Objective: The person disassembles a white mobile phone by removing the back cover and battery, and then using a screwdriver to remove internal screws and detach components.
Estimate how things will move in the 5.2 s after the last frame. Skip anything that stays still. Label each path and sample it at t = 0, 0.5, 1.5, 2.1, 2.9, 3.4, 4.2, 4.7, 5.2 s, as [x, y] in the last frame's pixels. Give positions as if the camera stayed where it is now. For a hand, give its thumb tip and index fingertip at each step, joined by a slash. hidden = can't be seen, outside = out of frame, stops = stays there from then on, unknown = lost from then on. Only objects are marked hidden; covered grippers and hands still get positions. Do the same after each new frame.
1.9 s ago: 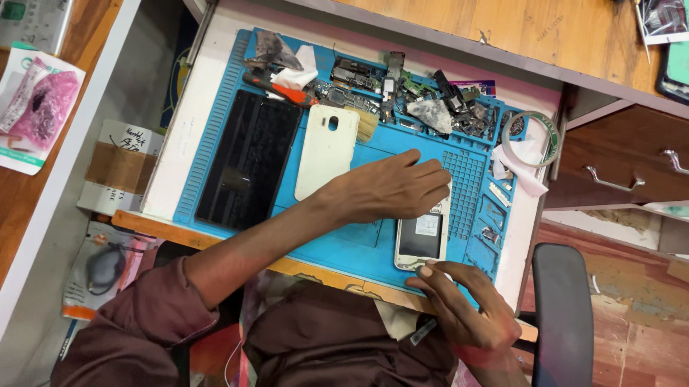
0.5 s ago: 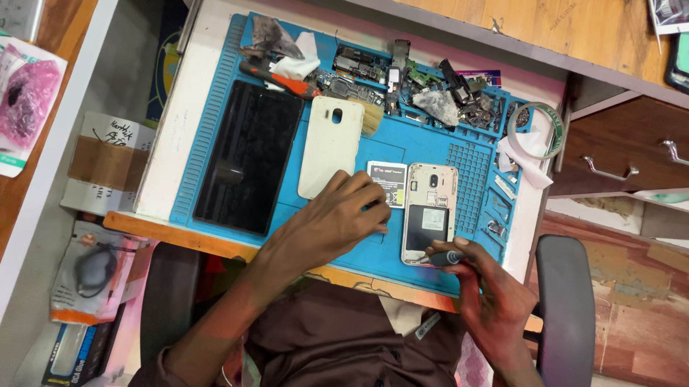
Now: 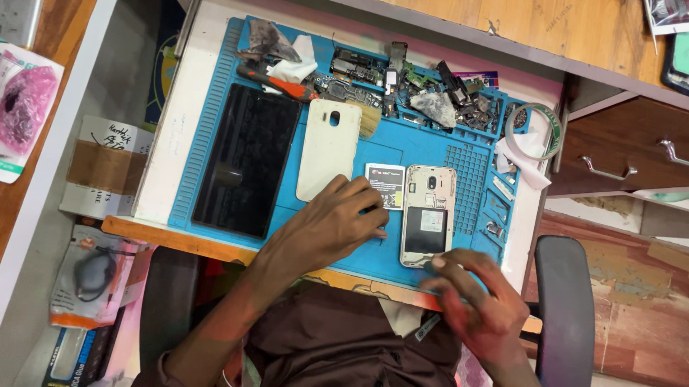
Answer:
gray precision screwdriver: [439, 268] [441, 272] [445, 281] [442, 282] [441, 281] [442, 269] [477, 250] [480, 248] [474, 256]
left hand: [382, 242]/[379, 223] [386, 242]/[387, 228] [420, 276]/[426, 264] [419, 280]/[427, 266] [419, 279]/[427, 262] [415, 268]/[420, 265] [423, 272]/[425, 258] [425, 278]/[425, 266] [427, 270]/[429, 259]
right hand: [439, 276]/[444, 258] [445, 280]/[439, 265] [434, 306]/[443, 286] [440, 303]/[437, 284] [448, 300]/[443, 277] [447, 304]/[448, 274] [475, 254]/[507, 215] [476, 251]/[509, 212] [472, 264]/[501, 230]

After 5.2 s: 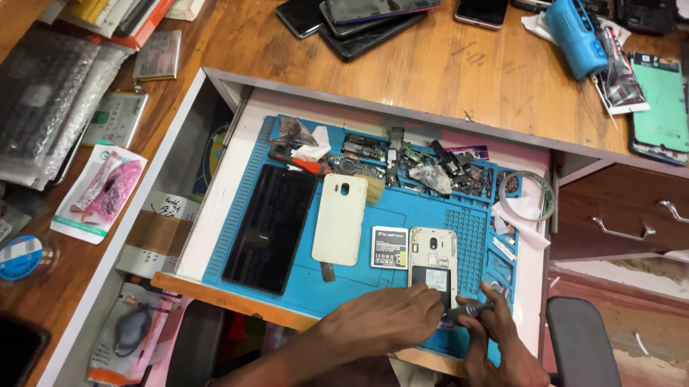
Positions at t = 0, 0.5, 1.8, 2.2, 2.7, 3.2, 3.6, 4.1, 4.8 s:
white and gold phone without back cover: [433, 277] [433, 277] [423, 281] [427, 287] [446, 253] [414, 266] [399, 249] [404, 254] [380, 257]
gray precision screwdriver: [469, 310] [470, 305] hidden [461, 230] stops
left hand: [423, 321]/[425, 311] [383, 312]/[394, 297] [401, 326]/[399, 299] [397, 321]/[400, 303] [419, 244]/[414, 209] [407, 238]/[403, 203] [382, 214]/[385, 186] [411, 250]/[395, 185] [361, 210]/[414, 197]
right hand: [473, 320]/[491, 284] [475, 311]/[499, 278] [419, 267]/[426, 228] [426, 269]/[434, 239] [468, 239]/[479, 193] [432, 255]/[446, 209] [414, 274]/[430, 215] [406, 288]/[424, 237] [407, 283]/[416, 244]

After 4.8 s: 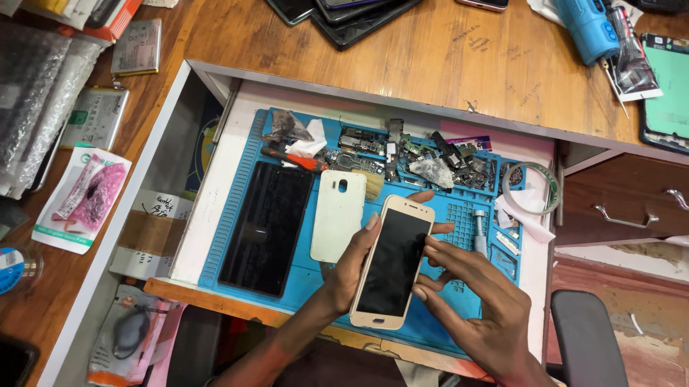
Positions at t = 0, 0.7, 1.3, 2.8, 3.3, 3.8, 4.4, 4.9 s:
white and gold phone without back cover: [392, 262] [404, 275] [442, 249] [445, 263] [435, 268] [430, 271] [425, 274] [435, 280]
left hand: [372, 215]/[427, 198] [398, 240]/[444, 209] [399, 241]/[415, 228] [404, 297]/[403, 206] [419, 306]/[403, 211] [424, 321]/[411, 226] [418, 318]/[414, 223] [419, 327]/[408, 206]
right hand: [421, 291]/[431, 250] [419, 288]/[458, 239] [455, 264]/[439, 244] [459, 279]/[444, 256] [448, 284]/[431, 279] [442, 292]/[411, 280] [441, 294]/[415, 285] [454, 292]/[433, 274]

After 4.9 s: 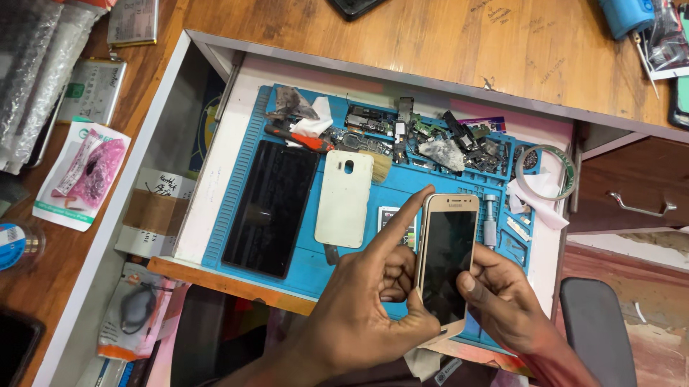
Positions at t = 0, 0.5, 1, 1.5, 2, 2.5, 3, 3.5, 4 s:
white and gold phone without back cover: [446, 267] [461, 268] [440, 276] [419, 257] [420, 279] [424, 287] [417, 295] stops
gray precision screwdriver: [490, 225] [490, 225] [490, 225] [496, 223] [479, 219] [472, 216] [449, 226] [443, 231] [445, 232]
left hand: [429, 316]/[421, 189] [441, 326]/[463, 212] [427, 236]/[436, 218] [381, 205]/[413, 181] [395, 220]/[448, 226] [406, 229]/[455, 255] [410, 234]/[440, 244] [408, 234]/[438, 247] [404, 231]/[450, 262]
right hand: [463, 278]/[441, 259] [469, 276]/[453, 245] [438, 289]/[426, 261] [487, 230]/[482, 212] [481, 219]/[515, 177] [468, 220]/[505, 185] [443, 231]/[459, 212] [460, 240]/[468, 206] [477, 238]/[461, 197]

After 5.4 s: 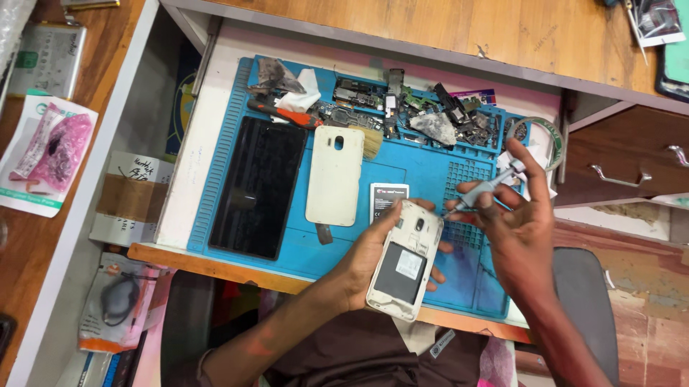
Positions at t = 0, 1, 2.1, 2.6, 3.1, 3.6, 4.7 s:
white and gold phone without back cover: [405, 260] [397, 250] [398, 252] [397, 254] [392, 252] stops
gray precision screwdriver: [484, 188] [482, 195] [475, 206] [469, 216] [460, 199] stops
left hand: [394, 199]/[433, 213] [417, 220]/[423, 197] [419, 224]/[429, 216] [420, 228]/[429, 219] [413, 224]/[418, 217] stops
right hand: [480, 196]/[514, 149] [471, 200]/[525, 157] [472, 206]/[504, 171] [466, 216]/[490, 185] [471, 204]/[492, 160] [488, 210]/[491, 166] [467, 211]/[495, 168]

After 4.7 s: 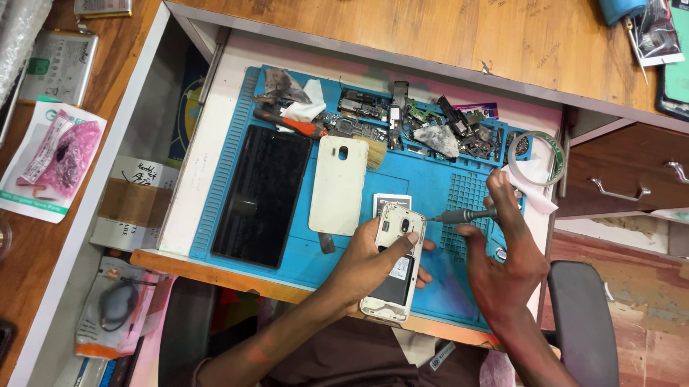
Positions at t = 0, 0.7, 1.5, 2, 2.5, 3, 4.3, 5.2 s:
white and gold phone without back cover: [393, 262] [392, 264] [393, 264] [393, 270] [348, 200] [373, 195] [387, 219] [384, 218]
gray precision screwdriver: [464, 216] [464, 218] [458, 228] [439, 234] [425, 245] [461, 223] [439, 255] [433, 275]
left hand: [415, 233]/[419, 228] [415, 234]/[420, 231] [417, 238]/[421, 230] [409, 264]/[417, 245] [339, 196]/[349, 147] [379, 214]/[385, 165] [397, 222]/[401, 199] [396, 220]/[400, 197]
right hand: [470, 222]/[498, 181] [485, 223]/[495, 180] [437, 226]/[447, 218] [432, 235]/[440, 217] [409, 254]/[415, 239] [434, 241]/[440, 232] [417, 267]/[453, 220] [459, 259]/[451, 250]

